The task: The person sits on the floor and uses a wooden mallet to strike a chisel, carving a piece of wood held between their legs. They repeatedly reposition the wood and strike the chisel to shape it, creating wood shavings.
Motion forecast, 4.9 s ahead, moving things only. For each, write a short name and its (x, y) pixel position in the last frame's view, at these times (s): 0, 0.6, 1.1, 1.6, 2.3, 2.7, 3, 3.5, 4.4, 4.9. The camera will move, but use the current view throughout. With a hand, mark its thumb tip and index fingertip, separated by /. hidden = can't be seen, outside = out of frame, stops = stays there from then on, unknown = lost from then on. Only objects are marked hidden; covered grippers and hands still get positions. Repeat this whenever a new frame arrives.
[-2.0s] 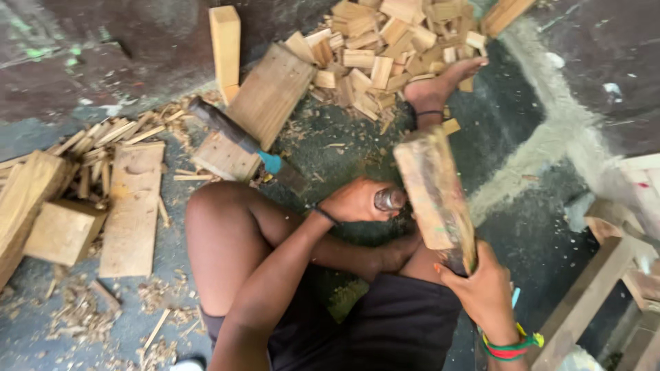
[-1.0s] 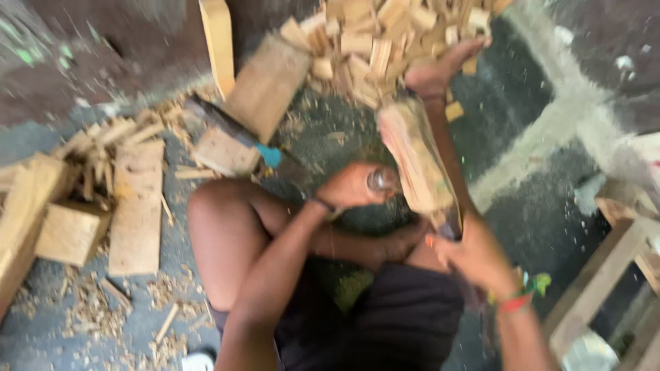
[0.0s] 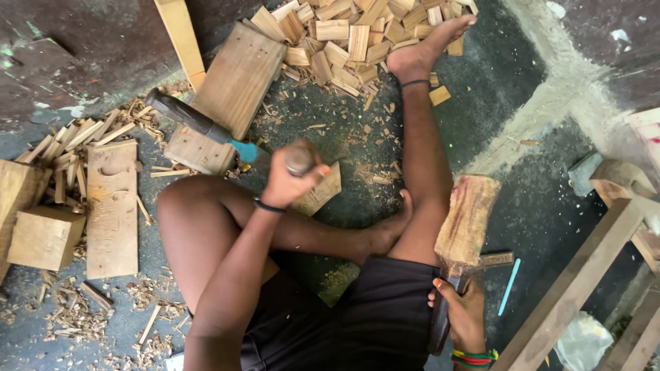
wooden mallet with dark handle: (461, 245) (467, 244) (527, 251) (469, 213) (403, 169) (527, 217) (612, 264) (407, 165) (461, 241) (467, 248)
chisel with round metal-capped handle: (299, 162) (332, 164) (373, 194) (354, 170) (342, 175) (311, 137) (368, 186) (352, 183) (332, 168) (338, 175)
left hand: (324, 172)/(315, 167) (353, 177)/(339, 168) (374, 211)/(378, 189) (359, 187)/(358, 173) (355, 190)/(359, 169) (333, 157)/(337, 148) (370, 203)/(373, 182) (358, 210)/(360, 184) (352, 183)/(335, 174) (356, 190)/(341, 180)
right hand: (438, 279)/(444, 275) (440, 277)/(449, 275) (460, 206)/(478, 200) (482, 20)/(468, 20) (428, 226)/(452, 204) (441, 150)/(467, 139) (478, 24)/(472, 23) (423, 224)/(449, 198) (436, 280)/(440, 280) (440, 281)/(444, 280)

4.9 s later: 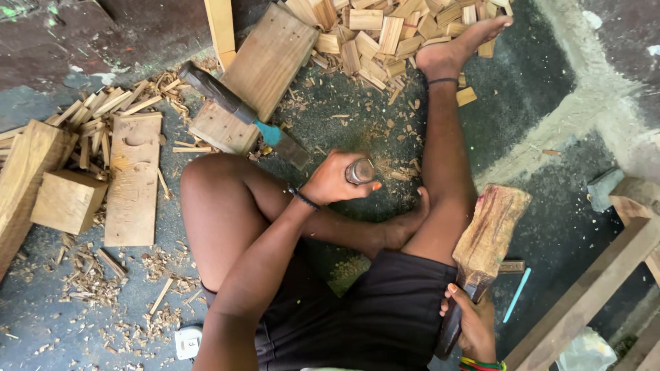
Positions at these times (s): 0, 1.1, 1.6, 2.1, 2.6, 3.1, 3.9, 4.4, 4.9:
wooden mallet with dark handle: (482, 256) (481, 257) (483, 254) (478, 256) (616, 269) (596, 226) (470, 189) (418, 174) (472, 248)
chisel with round metal-capped handle: (359, 172) (379, 173) (335, 143) (375, 183) (371, 175) (374, 175) (376, 182) (374, 178) (314, 143)
left hand: (376, 188)/(361, 177) (382, 195)/(382, 182) (352, 153)/(349, 147) (378, 205)/(381, 190) (379, 192)/(377, 179) (379, 195)/(378, 179) (374, 201)/(378, 185) (380, 199)/(381, 177) (341, 144)/(329, 146)
right hand: (452, 287)/(455, 287) (452, 285)/(456, 282) (452, 282)/(456, 284) (450, 283)/(453, 284) (554, 279)/(587, 273) (502, 241)/(524, 224) (495, 33)/(487, 35) (425, 177)/(463, 161) (442, 285)/(448, 284)

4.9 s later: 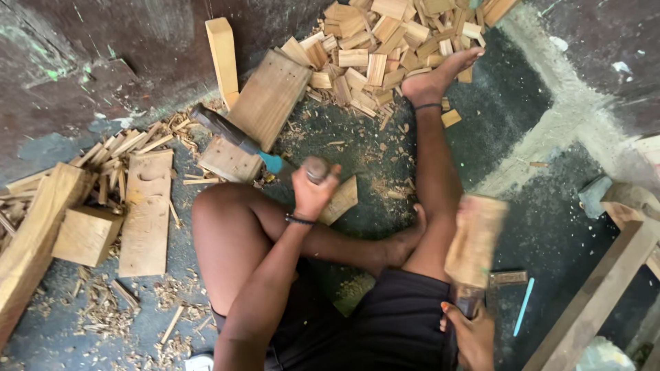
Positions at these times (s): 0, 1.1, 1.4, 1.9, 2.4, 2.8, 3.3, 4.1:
wooden mallet with dark handle: (471, 263) (482, 270) (569, 285) (495, 261) (446, 245) (476, 269) (459, 278) hidden
chisel with round metal-capped handle: (316, 170) (364, 197) (369, 204) (371, 202) (352, 199) (341, 178) (319, 180) (365, 201)
left hand: (341, 170)/(330, 172) (378, 214)/(370, 202) (379, 221)/(371, 207) (380, 221)/(374, 205) (359, 221)/(361, 214) (354, 195)/(342, 191) (337, 182)/(333, 178) (376, 218)/(369, 202)
right hand: (446, 301)/(452, 300) (454, 298)/(457, 299) (479, 246)/(492, 249) (484, 54)/(468, 48) (421, 303)/(435, 304) (443, 308)/(441, 309) (431, 309)/(432, 312) (472, 66)/(463, 66)

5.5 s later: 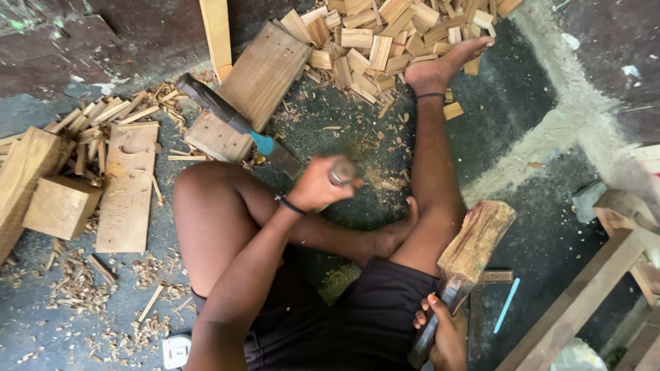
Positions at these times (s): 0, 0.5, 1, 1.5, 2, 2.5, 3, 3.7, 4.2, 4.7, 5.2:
wooden mallet with dark handle: (466, 265) (470, 266) (467, 264) (467, 263) (465, 261) (464, 258) (528, 262) (463, 232) (420, 213) (599, 338) (567, 204)
chisel with round metal-capped handle: (341, 172) (359, 177) (362, 188) (364, 188) (363, 180) (365, 179) (374, 187) (380, 185) (378, 208) (394, 193) (402, 184)
left hand: (356, 188)/(351, 178) (372, 189)/(365, 173) (375, 201)/(368, 182) (375, 201)/(370, 183) (373, 193)/(371, 183) (378, 192)/(368, 184) (381, 205)/(378, 190) (388, 201)/(382, 185) (385, 213)/(386, 196) (394, 213)/(397, 191) (399, 200)/(401, 181)
right hand: (432, 297)/(433, 299) (438, 294)/(437, 297) (436, 294)/(437, 297) (436, 292)/(437, 296) (435, 292)/(435, 297) (433, 290)/(436, 293) (454, 293)/(469, 293) (489, 60)/(481, 53) (423, 275)/(446, 258) (496, 58)/(483, 45) (458, 64)/(472, 58)

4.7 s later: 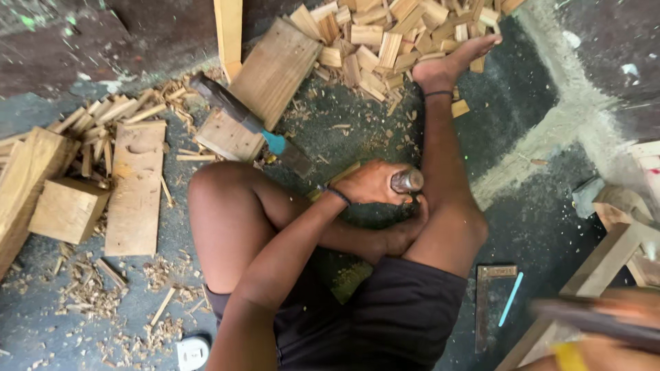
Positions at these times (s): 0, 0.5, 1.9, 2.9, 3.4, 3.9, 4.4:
wooden mallet with dark handle: (614, 323) (586, 191) (443, 220) (458, 234) (458, 230) (458, 240) (580, 325)
chisel with round metal-capped handle: (406, 181) (415, 172) (410, 170) (374, 185) (403, 207) (342, 154) (391, 192)
left hand: (407, 202)/(409, 179) (412, 188)/(413, 169) (411, 195)/(411, 181) (390, 197)/(381, 180) (402, 226)/(403, 205) (356, 165)/(360, 154) (398, 212)/(396, 190)
right hand: (517, 41)/(501, 27) (477, 47)/(490, 40) (435, 281)/(445, 275) (437, 276)/(444, 270) (437, 273)/(445, 271) (437, 280)/(443, 277) (516, 44)/(501, 34)

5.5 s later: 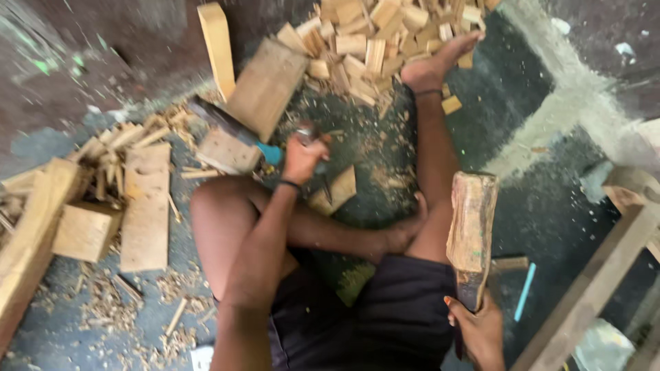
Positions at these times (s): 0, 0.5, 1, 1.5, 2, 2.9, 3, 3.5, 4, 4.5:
wooden mallet with dark handle: (470, 245) (485, 260) (484, 261) (486, 262) (484, 260) (486, 258) (498, 265) (626, 301) (429, 199) (624, 260)
chisel with round metal-capped handle: (312, 151) (334, 173) (351, 179) (284, 164) (344, 173) (357, 150) (363, 158) (381, 184) (379, 203) (379, 180)
left hand: (331, 148)/(334, 146) (356, 181)/(351, 175) (368, 178)/(354, 174) (300, 146)/(291, 149) (365, 181)/(352, 176) (382, 163)/(370, 158) (386, 174)/(372, 167) (395, 203)/(390, 184) (392, 208)/(394, 187) (386, 192)/(382, 177)
right hand: (451, 300)/(461, 298) (453, 301)/(457, 302) (455, 299)/(459, 301) (458, 300)/(462, 302) (458, 296)/(459, 298) (455, 303)/(461, 305) (460, 306)/(467, 306) (481, 231)/(496, 226) (447, 255)/(474, 248) (484, 51)/(477, 43)

